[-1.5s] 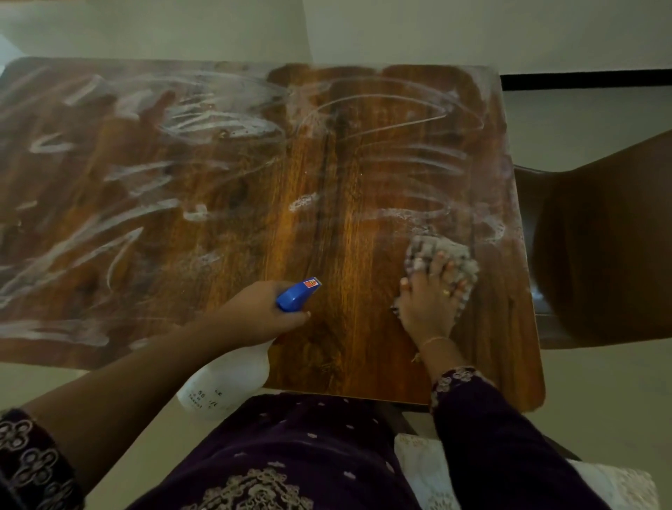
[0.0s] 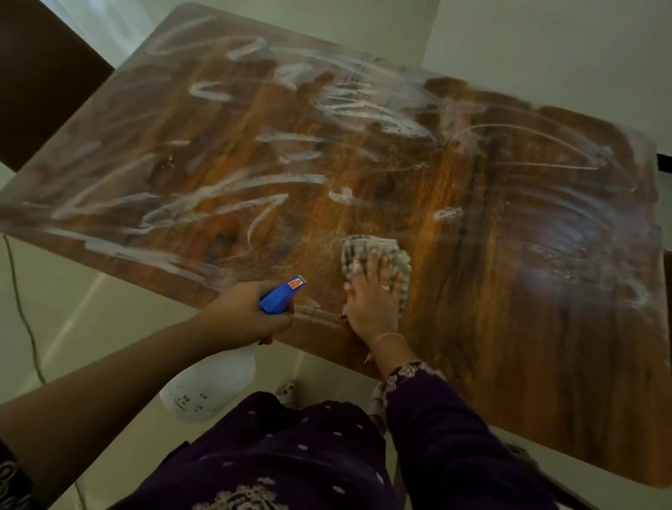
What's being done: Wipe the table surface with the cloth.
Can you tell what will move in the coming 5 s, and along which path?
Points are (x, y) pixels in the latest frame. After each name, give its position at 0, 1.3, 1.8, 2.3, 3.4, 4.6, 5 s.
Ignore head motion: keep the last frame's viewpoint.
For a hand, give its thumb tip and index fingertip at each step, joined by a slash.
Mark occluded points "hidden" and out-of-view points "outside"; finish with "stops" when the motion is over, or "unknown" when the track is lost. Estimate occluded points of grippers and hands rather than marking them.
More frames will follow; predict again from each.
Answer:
white spray bottle with blue nozzle: (223, 367) (150, 373) (140, 374) (159, 368) (269, 335) (387, 319) (403, 320)
checkered cloth: (376, 269) (330, 302) (281, 289) (400, 282) (378, 252) (567, 282) (448, 292)
left hand: (292, 317)/(289, 315) (229, 338)/(224, 335) (218, 331)/(214, 327) (233, 324)/(227, 320) (321, 280)/(317, 275) (436, 278)/(434, 276) (456, 278)/(451, 278)
right hand: (351, 285)/(358, 257) (313, 329)/(317, 294) (257, 313)/(262, 281) (367, 295)/(387, 272) (354, 278)/(355, 257) (537, 300)/(548, 283) (419, 317)/(426, 289)

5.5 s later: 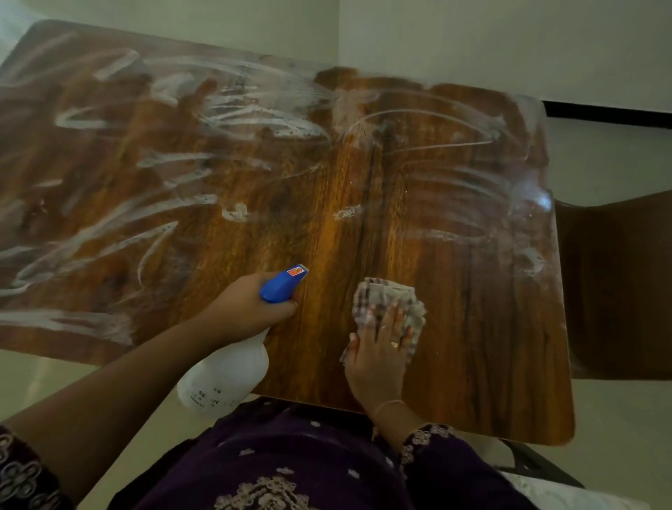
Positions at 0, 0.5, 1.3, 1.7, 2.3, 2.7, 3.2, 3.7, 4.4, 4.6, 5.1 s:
white spray bottle with blue nozzle: (234, 359) (221, 368) (365, 325) (421, 321) (427, 316) (415, 314) (384, 308) (360, 301) (332, 293) (329, 288) (322, 295)
checkered cloth: (387, 312) (416, 297) (510, 332) (508, 334) (552, 333) (490, 246) (539, 256) (434, 245) (396, 229) (474, 221) (492, 210)
left hand: (295, 305)/(291, 304) (283, 317)/(279, 316) (436, 292)/(426, 292) (494, 301)/(478, 299) (501, 295)/(490, 290) (477, 284)/(472, 282) (441, 271)/(439, 269) (417, 260)/(406, 257) (381, 246)/(369, 247) (379, 243)/(361, 249) (369, 247)/(357, 247)
right hand: (355, 341)/(370, 315) (393, 317)/(407, 291) (478, 348)/(496, 331) (476, 350)/(495, 330) (516, 337)/(547, 331) (464, 263)/(480, 238) (514, 269)/(533, 252) (427, 274)/(430, 242) (388, 259)/(391, 225) (456, 247)/(469, 224) (466, 227)/(483, 211)

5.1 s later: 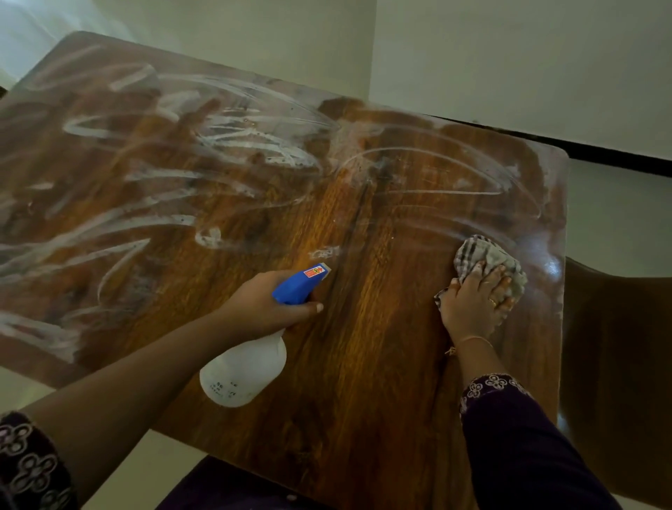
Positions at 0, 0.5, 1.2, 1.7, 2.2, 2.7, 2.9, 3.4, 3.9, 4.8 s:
white spray bottle with blue nozzle: (253, 354) (197, 344) (90, 310) (45, 307) (12, 314) outside outside outside outside outside
checkered cloth: (487, 272) (471, 267) (253, 256) (279, 241) (285, 226) (234, 236) (247, 234) (247, 235) (231, 248) (156, 277)
left hand: (319, 306)/(308, 303) (269, 290)/(259, 292) (163, 266)/(165, 266) (114, 262)/(117, 260) (86, 263)/(84, 266) (75, 273)/(69, 275) (60, 291)/(51, 296) (37, 317)/(26, 321) (35, 337)/(19, 343) outside
right hand: (455, 286)/(479, 270) (435, 272)/(466, 259) (237, 282)/(248, 249) (251, 259)/(275, 235) (261, 243)/(284, 222) (225, 260)/(233, 232) (235, 255)/(244, 229) (229, 259)/(243, 233) (211, 273)/(226, 246) (143, 298)/(155, 266)

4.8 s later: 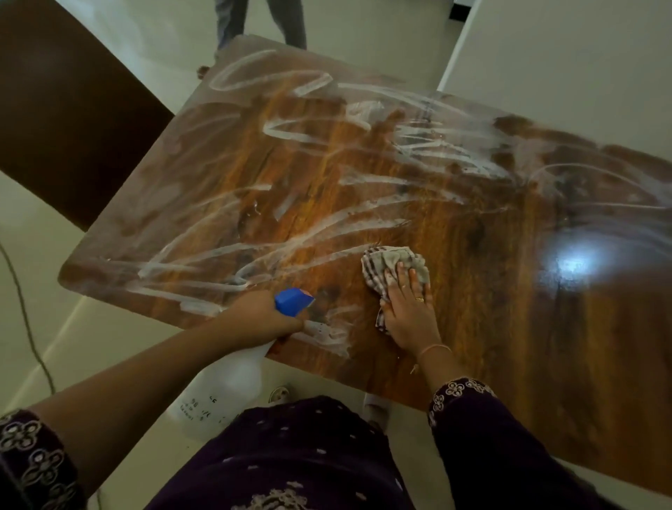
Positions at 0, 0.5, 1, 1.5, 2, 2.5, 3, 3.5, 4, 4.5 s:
white spray bottle with blue nozzle: (232, 371) (199, 369) (175, 373) (180, 375) (185, 368) (225, 355) (276, 348) (287, 360) (244, 372) (177, 364)
checkered cloth: (396, 278) (362, 304) (332, 306) (393, 327) (378, 288) (357, 284) (441, 256) (411, 221) (342, 247) (300, 278)
left hand: (301, 322)/(285, 329) (273, 330)/(262, 334) (251, 334)/(249, 333) (255, 334)/(248, 334) (256, 323)/(254, 320) (295, 309)/(283, 309) (333, 300)/(322, 298) (336, 302)/(321, 302) (298, 312)/(283, 311) (243, 310)/(237, 310)
right hand: (385, 297)/(390, 267) (336, 329)/(355, 296) (312, 331)/(326, 292) (362, 349)/(388, 328) (366, 316)/(374, 282) (362, 322)/(358, 285) (413, 266)/(430, 245) (402, 236)/(399, 211) (353, 268)/(333, 242) (305, 308)/(292, 277)

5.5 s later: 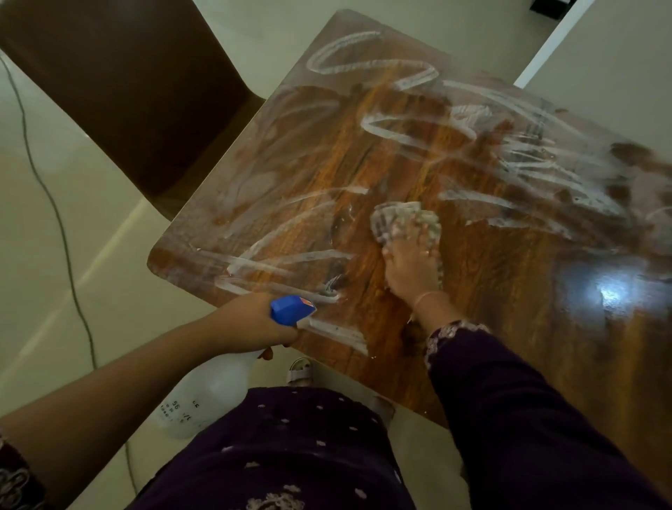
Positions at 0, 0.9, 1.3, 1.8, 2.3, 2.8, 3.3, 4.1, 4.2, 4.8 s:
white spray bottle with blue nozzle: (218, 375) (228, 409) (220, 410) (121, 357) (86, 334) (86, 332) (83, 331) (65, 313) (63, 310) (39, 317)
checkered cloth: (405, 232) (438, 308) (436, 310) (312, 297) (354, 319) (336, 298) (336, 300) (224, 262) (227, 257) (203, 252)
left hand: (295, 333)/(289, 330) (308, 362)/(299, 359) (298, 358)/(285, 356) (218, 325)/(214, 321) (180, 310)/(177, 305) (179, 303)/(168, 302) (174, 297)/(159, 298) (165, 274)/(153, 266) (162, 271)/(153, 263) (134, 270)/(126, 262)
right hand: (389, 248)/(397, 220) (417, 325)/(431, 296) (412, 326)/(429, 299) (288, 317)/(308, 284) (321, 320)/(356, 310) (313, 304)/(342, 286) (310, 305)/(339, 287) (205, 290)/(213, 252) (227, 293)/(224, 249) (205, 280)/(195, 245)

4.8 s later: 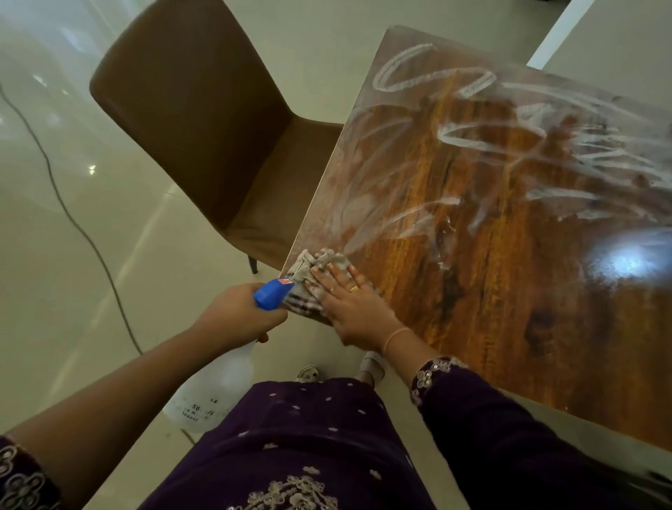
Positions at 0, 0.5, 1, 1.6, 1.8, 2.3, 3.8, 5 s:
white spray bottle with blue nozzle: (220, 370) (201, 379) (207, 387) (218, 382) (224, 371) (261, 331) (353, 272) (363, 269)
checkered cloth: (320, 282) (300, 287) (291, 267) (333, 249) (314, 287) (408, 246) (480, 257) (508, 216)
left hand: (285, 311)/(281, 305) (264, 310)/(258, 308) (263, 317)/(256, 318) (270, 313)/(264, 315) (282, 302)/(275, 308) (313, 270)/(294, 280) (401, 229)/(388, 226) (407, 227)/(392, 228)
right hand: (327, 309)/(311, 276) (309, 318)/(287, 291) (299, 293)/(272, 267) (331, 276)/(316, 243) (318, 317)/(299, 290) (399, 266)/(401, 237) (460, 271)/(473, 252) (485, 229)/(501, 211)

